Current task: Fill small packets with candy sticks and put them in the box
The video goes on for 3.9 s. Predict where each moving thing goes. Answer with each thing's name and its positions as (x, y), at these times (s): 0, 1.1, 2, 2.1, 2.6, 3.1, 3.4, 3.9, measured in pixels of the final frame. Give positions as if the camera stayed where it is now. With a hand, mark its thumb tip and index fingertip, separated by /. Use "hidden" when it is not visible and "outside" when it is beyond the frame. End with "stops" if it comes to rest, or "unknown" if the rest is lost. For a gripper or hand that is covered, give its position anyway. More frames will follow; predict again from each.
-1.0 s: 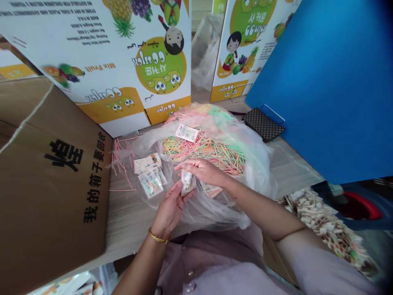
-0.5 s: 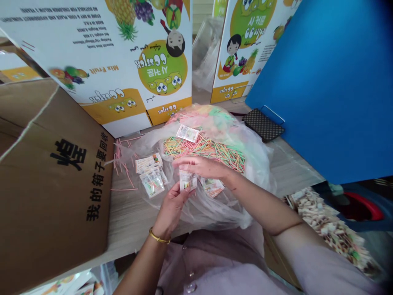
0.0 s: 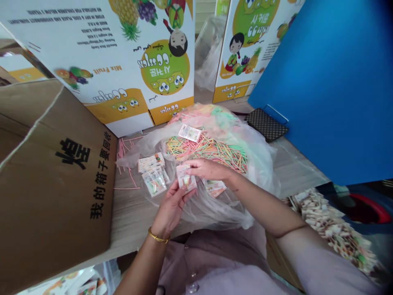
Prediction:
small printed candy packet: (186, 179) (183, 182) (175, 180) (166, 183) (156, 183) (156, 183) (152, 193) (156, 187)
left hand: (187, 185)/(186, 174) (188, 187)/(188, 177) (167, 197)/(166, 193) (161, 204)/(163, 201) (173, 206)/(169, 195) (174, 203)/(174, 198) (146, 204)/(143, 202) (154, 193)/(148, 184)
right hand: (183, 172)/(178, 172) (183, 174)/(185, 174) (177, 176)/(182, 180) (167, 179)/(172, 182) (187, 161)/(190, 166) (193, 165)/(197, 165) (157, 186)/(159, 183) (162, 185)/(163, 185)

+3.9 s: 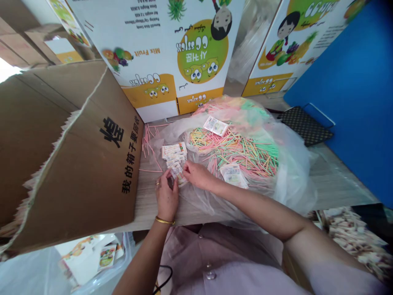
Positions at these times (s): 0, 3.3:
small printed candy packet: (179, 173) (169, 181)
small stack of filled candy packets: (176, 167) (149, 180)
left hand: (177, 178)/(170, 169) (178, 187)/(171, 175)
right hand: (183, 172)/(184, 172) (175, 187)/(167, 179)

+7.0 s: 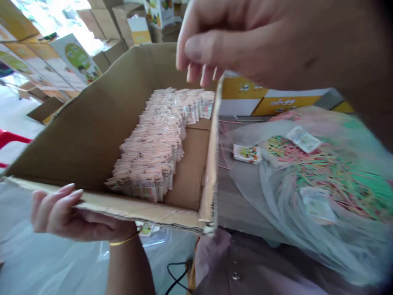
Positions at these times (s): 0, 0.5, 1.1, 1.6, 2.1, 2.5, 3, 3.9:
small printed candy packet: hidden hidden (320, 196) (320, 196) (272, 181) (273, 185) (271, 185) (291, 198)

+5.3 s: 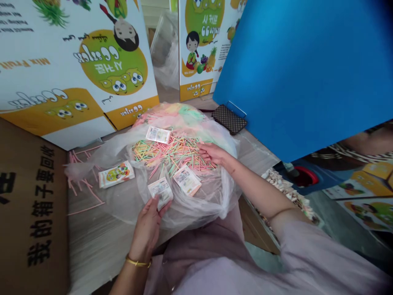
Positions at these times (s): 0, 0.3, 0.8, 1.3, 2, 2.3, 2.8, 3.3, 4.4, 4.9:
small printed candy packet: (161, 193) (160, 190) (159, 191) (163, 189) (158, 190) (158, 192) (156, 194) (152, 190) (120, 185) (120, 185)
small bunch of colored candy sticks: (206, 153) (199, 152) (164, 184) (161, 175) (157, 180) (157, 188) (156, 195) (154, 193) (120, 187) (120, 187)
left hand: (160, 193)/(163, 192) (161, 192)/(160, 193) (159, 196)/(160, 193) (157, 196)/(163, 192) (157, 192)/(162, 189) (155, 193)/(159, 190) (160, 199)/(160, 190) (156, 199)/(157, 190) (150, 203)/(138, 192) (174, 206)/(169, 191)
right hand: (192, 144)/(203, 148) (196, 153)/(195, 150) (163, 187)/(167, 186) (159, 150)/(167, 170) (148, 176)/(146, 180) (148, 177)/(142, 187) (152, 187)/(141, 184) (148, 186)/(146, 186) (170, 164)/(173, 167) (191, 170)/(192, 174)

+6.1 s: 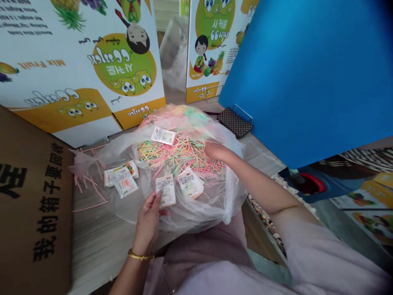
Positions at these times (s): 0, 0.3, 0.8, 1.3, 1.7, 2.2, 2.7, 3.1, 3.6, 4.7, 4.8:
small printed candy packet: (165, 191) (163, 187) (163, 186) (166, 183) (167, 185) (172, 184) (170, 187) (172, 188) (170, 189) (168, 186) (167, 186)
small bunch of colored candy sticks: hidden hidden (203, 152) (179, 172) (176, 170) (174, 172) (175, 165) (175, 168) (172, 170) (170, 173) (169, 181)

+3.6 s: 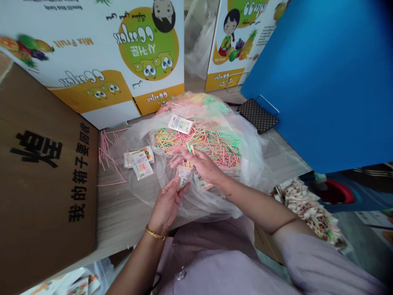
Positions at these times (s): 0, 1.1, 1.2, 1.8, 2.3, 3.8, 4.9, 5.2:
small printed candy packet: (184, 176) (184, 173) (183, 173) (181, 178) (173, 177) (145, 170) stops
small bunch of colored candy sticks: (189, 158) (186, 161) (185, 168) (183, 178) (174, 180) (146, 171) stops
left hand: (180, 177)/(183, 174) (182, 178)/(185, 176) (181, 178)/(183, 177) (181, 180)/(183, 175) (177, 185)/(178, 178) (192, 197)/(193, 183) (205, 200)/(205, 183) (205, 199)/(205, 183)
right hand: (184, 150)/(172, 154) (177, 156)/(169, 162) (175, 163)/(168, 164) (173, 165)/(165, 163) (169, 165)/(164, 165) (203, 174)/(199, 171) (198, 146)/(197, 148) (201, 164)/(204, 156)

